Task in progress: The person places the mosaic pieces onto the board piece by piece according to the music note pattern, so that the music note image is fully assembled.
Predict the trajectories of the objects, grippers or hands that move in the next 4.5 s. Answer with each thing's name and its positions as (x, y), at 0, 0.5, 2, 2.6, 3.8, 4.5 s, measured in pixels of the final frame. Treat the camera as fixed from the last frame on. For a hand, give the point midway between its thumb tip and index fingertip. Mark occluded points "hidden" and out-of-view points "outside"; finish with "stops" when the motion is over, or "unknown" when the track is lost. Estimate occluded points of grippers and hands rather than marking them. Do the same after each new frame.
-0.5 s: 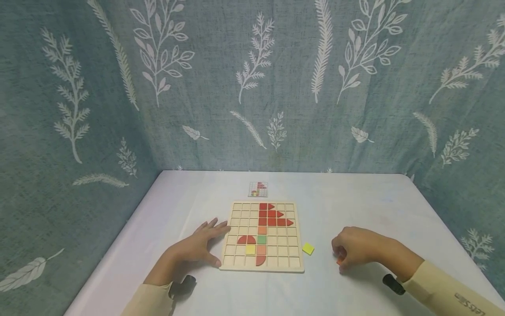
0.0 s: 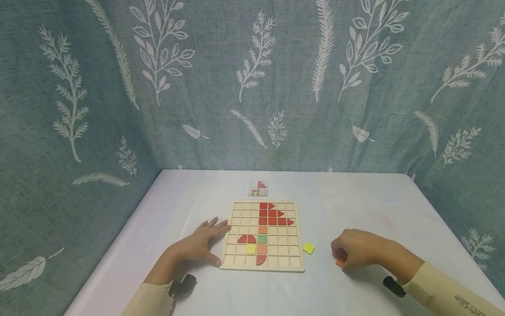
orange square mosaic tile: (340, 261) (319, 251) (239, 248) stops
right hand: (332, 263) (311, 253) (230, 249) (232, 250) (249, 246) (287, 238)

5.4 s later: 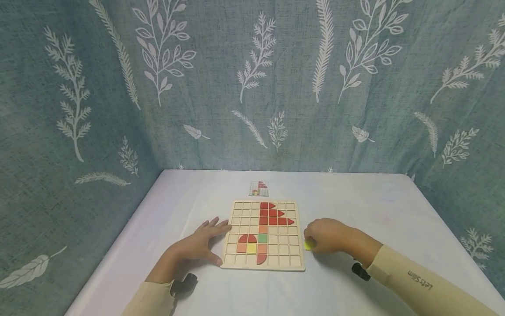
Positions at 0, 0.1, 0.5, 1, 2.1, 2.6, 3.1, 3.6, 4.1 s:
yellow square mosaic tile: (309, 247) (308, 247) (311, 238) (290, 240) (251, 258) stops
right hand: (306, 246) (306, 245) (304, 239) (283, 241) (248, 259) (245, 260) (245, 259) (243, 259) (252, 257)

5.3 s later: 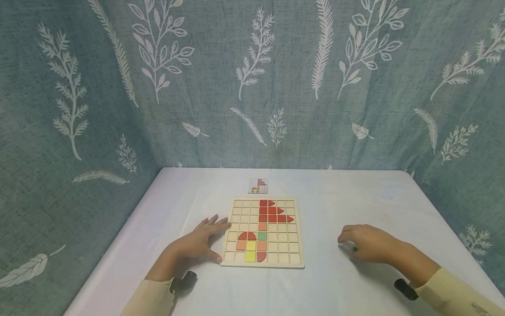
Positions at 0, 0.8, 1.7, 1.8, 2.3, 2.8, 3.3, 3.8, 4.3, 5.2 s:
green quarter-circle mosaic tile: hidden (354, 242) (339, 242) (334, 242) (307, 241) (281, 243) (258, 251) (242, 252) (237, 256) (238, 257)
right hand: (338, 248) (339, 246) (329, 244) (324, 244) (299, 242) (274, 244) (252, 253) (237, 254) (230, 257) (231, 258)

